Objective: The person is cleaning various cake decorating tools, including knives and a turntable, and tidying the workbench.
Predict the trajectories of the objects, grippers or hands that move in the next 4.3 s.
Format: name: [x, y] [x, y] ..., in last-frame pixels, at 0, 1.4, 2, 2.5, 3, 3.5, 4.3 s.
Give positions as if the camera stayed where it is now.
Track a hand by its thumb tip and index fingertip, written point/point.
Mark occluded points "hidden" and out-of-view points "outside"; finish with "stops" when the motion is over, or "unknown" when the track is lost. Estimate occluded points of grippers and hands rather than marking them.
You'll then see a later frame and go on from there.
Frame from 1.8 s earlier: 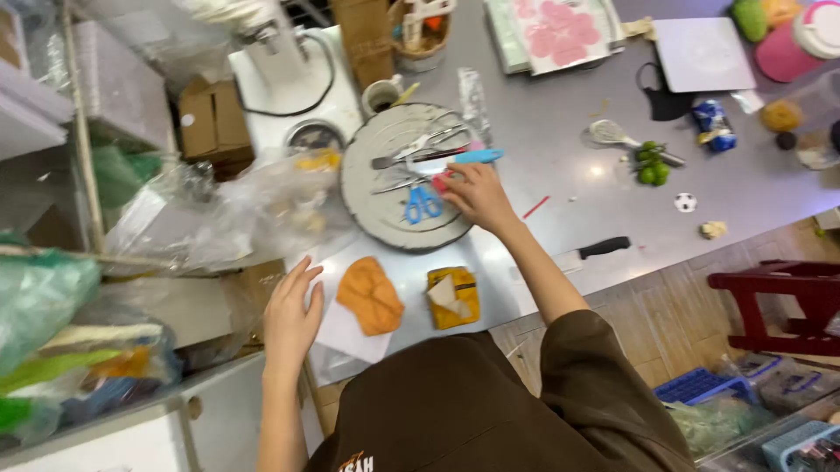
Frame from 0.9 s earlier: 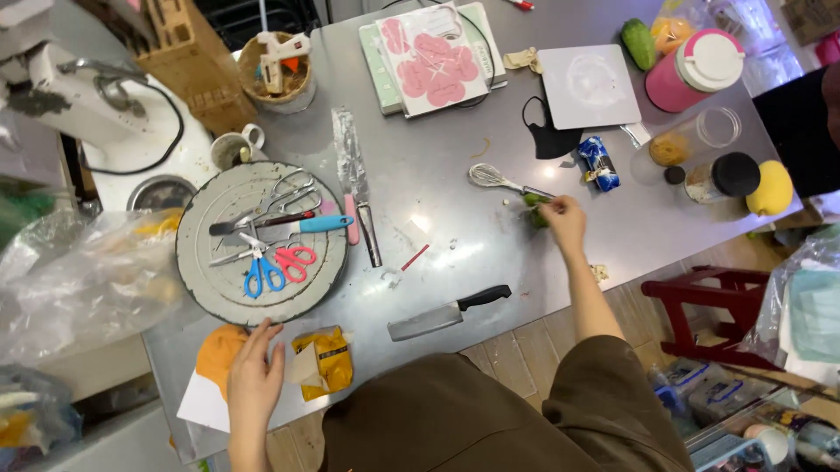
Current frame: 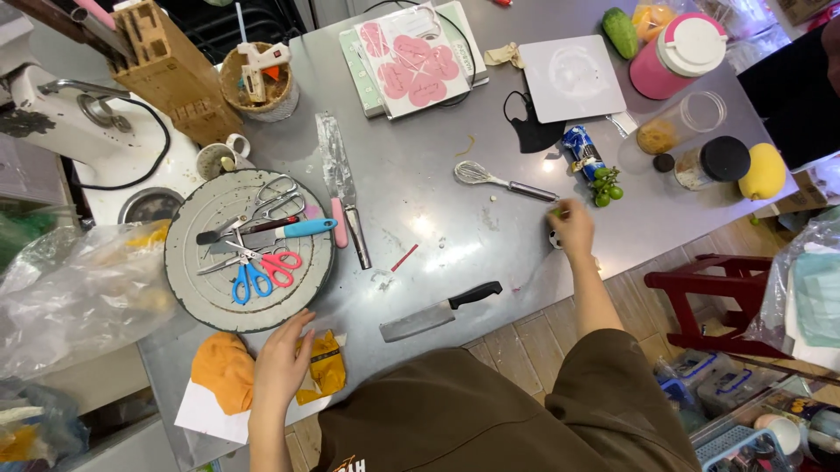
single small green lime: [556, 212] hidden [473, 150] stops
blue snack packet: [583, 152] [534, 125] [369, 153] [342, 159] [318, 161] [231, 261] [129, 346]
crumpled beige tissue: [503, 55] [503, 55] [503, 55] [498, 67] [400, 115] [268, 245] [271, 311]
left hand: [311, 332]/[311, 313] [343, 301]/[342, 285] [348, 163]/[377, 158] [316, 170]/[352, 166] [298, 179]/[313, 161] [221, 283]/[226, 263] [113, 373]/[127, 355]
right hand: [542, 218]/[551, 209] [544, 116]/[533, 116] [441, 79]/[439, 61] [505, 64]/[509, 64] [408, 113]/[406, 111] [295, 239]/[296, 250] [283, 299]/[272, 310]

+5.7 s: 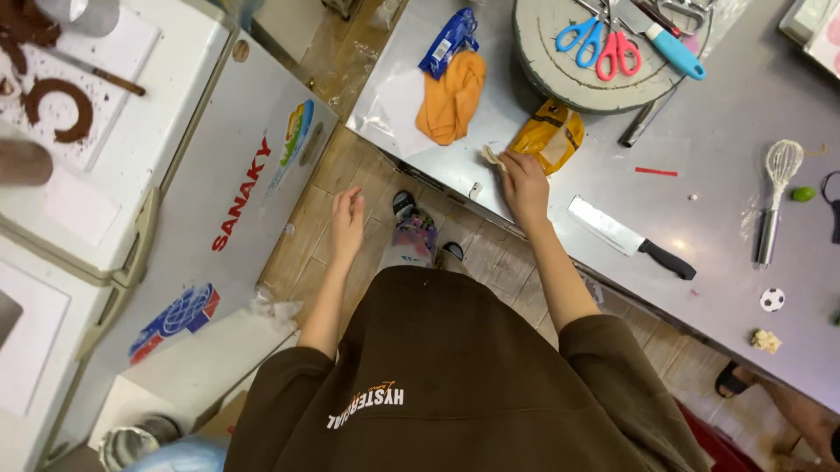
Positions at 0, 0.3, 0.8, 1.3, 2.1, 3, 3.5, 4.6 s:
crumpled beige tissue: [493, 159] [461, 196] [464, 204] [461, 213] [532, 231] outside hidden hidden
left hand: [361, 200]/[360, 190] [360, 231]/[359, 220] [337, 272]/[337, 262] [322, 297]/[322, 286] [353, 247]/[353, 237] outside outside [464, 18]/outside
right hand: [500, 169]/[500, 158] [476, 199]/[473, 181] [467, 202]/[478, 187] [469, 216]/[464, 204] [541, 225]/[544, 219] outside outside [768, 192]/[807, 185]

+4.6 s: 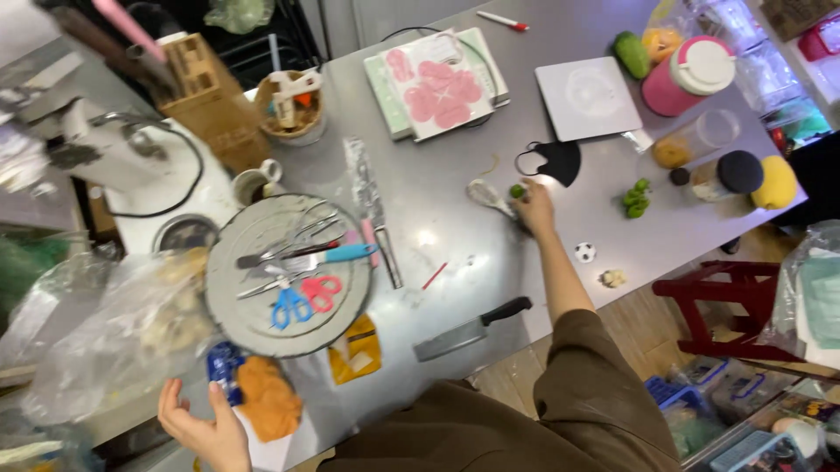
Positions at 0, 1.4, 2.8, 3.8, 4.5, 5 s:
single small green lime: [517, 191] [569, 210] stops
metal hand whisk: [499, 205] [499, 205] [470, 186] outside outside hidden
black face mask: [556, 161] [540, 158] [496, 137] stops
left hand: [215, 384]/[181, 382] [343, 321]/[324, 307] [324, 439]/[307, 431] outside outside outside
right hand: [513, 201]/[523, 179] [539, 170]/[541, 172] [492, 230]/[484, 228] outside outside outside

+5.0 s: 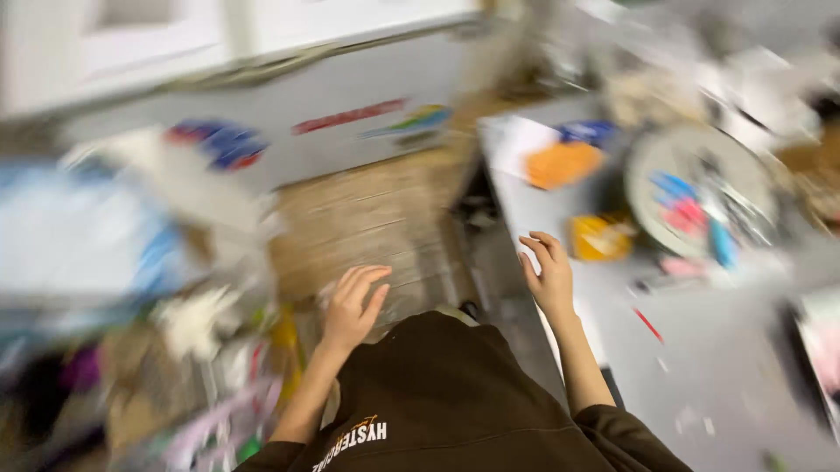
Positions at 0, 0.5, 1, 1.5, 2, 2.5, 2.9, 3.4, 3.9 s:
black-handled kitchen knife: [604, 367] [558, 332] [640, 364] [686, 290] stops
small clear zip bag with red strip: [652, 323] [652, 323] [652, 323] [652, 323] [623, 366] [769, 393] [694, 390] [623, 332] [690, 414]
left hand: [386, 287]/[387, 275] [553, 271]/[565, 261] [542, 272]/[554, 264] [596, 313]/[625, 286] [641, 359]/[645, 334] [594, 317]/[602, 299] [588, 328]/[597, 312] [585, 332]/[593, 318] [543, 305]/[552, 279]
right hand: [522, 255]/[524, 240] [590, 377]/[609, 359] [630, 389]/[640, 393] [652, 339]/[675, 335] [631, 366]/[622, 355] [778, 394]/[777, 394] [709, 405]/[707, 385] [652, 352]/[650, 351] [730, 419]/[719, 424]

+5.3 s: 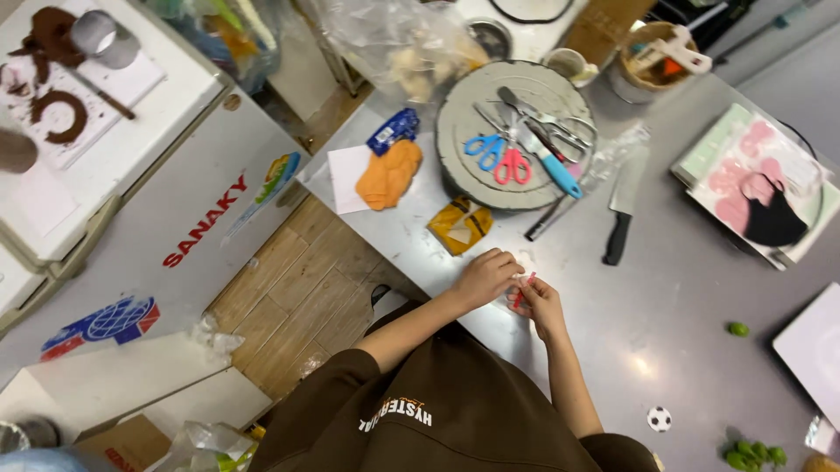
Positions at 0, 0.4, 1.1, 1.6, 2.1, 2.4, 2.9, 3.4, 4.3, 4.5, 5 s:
small clear zip bag with red strip: [520, 294] [459, 258] [466, 284] [446, 268] [403, 209] [406, 180] [404, 176] [443, 170] [463, 223] [461, 222] [499, 297]
beige tissue sheet: [461, 229] [461, 226] [461, 219] [466, 236] [420, 181] [390, 142] [409, 161] [405, 197] [414, 105] [403, 98] [419, 42]
left hand: [516, 281]/[517, 273] [449, 229]/[441, 224] [457, 234]/[452, 212] [432, 240]/[440, 233] [401, 175]/[400, 164] [375, 123]/[374, 109] [395, 138]/[401, 136] [405, 179]/[409, 175] [427, 88]/[444, 87] [405, 98]/[416, 86] [405, 60]/[419, 41]
right hand: [524, 280]/[517, 283] [468, 248]/[460, 249] [484, 280]/[478, 279] [465, 255]/[463, 251] [414, 199]/[412, 190] [415, 171]/[411, 172] [409, 164]/[409, 167] [470, 156]/[448, 174] [505, 214]/[484, 226] [501, 215]/[481, 225] [518, 286]/[512, 288]

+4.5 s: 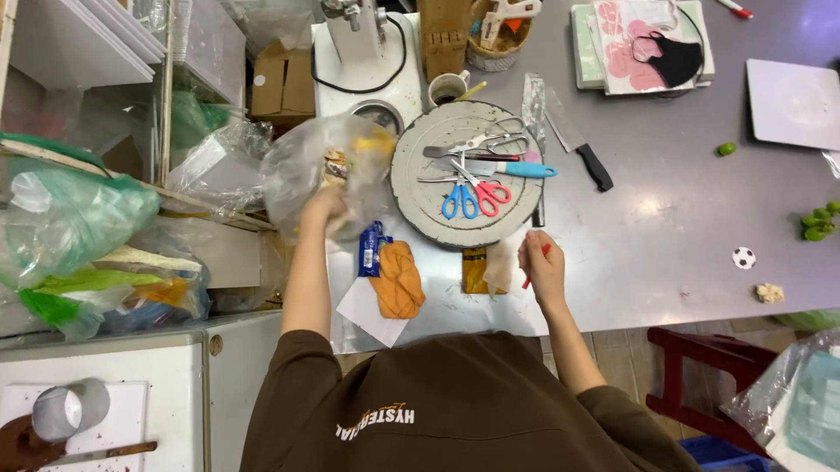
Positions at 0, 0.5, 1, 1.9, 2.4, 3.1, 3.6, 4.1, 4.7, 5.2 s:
blue snack packet: [371, 248] [371, 248] [371, 248] [371, 248] [371, 248] [371, 248] [369, 249] [351, 251] [332, 279] [332, 279]
small clear zip bag with red strip: [509, 266] [599, 290] [765, 308] [710, 204] [640, 235] [595, 294] [509, 310] [439, 267] [439, 267] hidden
beige tissue sheet: [336, 210] [326, 166] [334, 197] stops
orange cloth: [398, 279] [398, 279] [398, 279] [398, 279] [398, 279] [398, 279] [398, 279] [405, 278] [393, 302] [399, 307]
small cream-colored lump: [769, 292] [769, 292] [732, 296] hidden hidden hidden hidden hidden hidden hidden
left hand: [346, 211]/[343, 194] [343, 193]/[342, 170] [473, 276]/[475, 260] [611, 307]/[614, 305] [468, 357]/[474, 348] [341, 313]/[337, 308] [371, 253]/[357, 258] [376, 275]/[348, 261] [397, 295]/[402, 277] [399, 320]/[404, 295]
right hand: [532, 233]/[524, 253] [586, 266]/[580, 270] [755, 300]/[763, 302] [680, 189]/[678, 182] [621, 211]/[618, 203] [607, 264]/[606, 254] [526, 279]/[521, 265] [416, 290]/[425, 257] [402, 335]/[390, 316] [416, 308]/[410, 273]

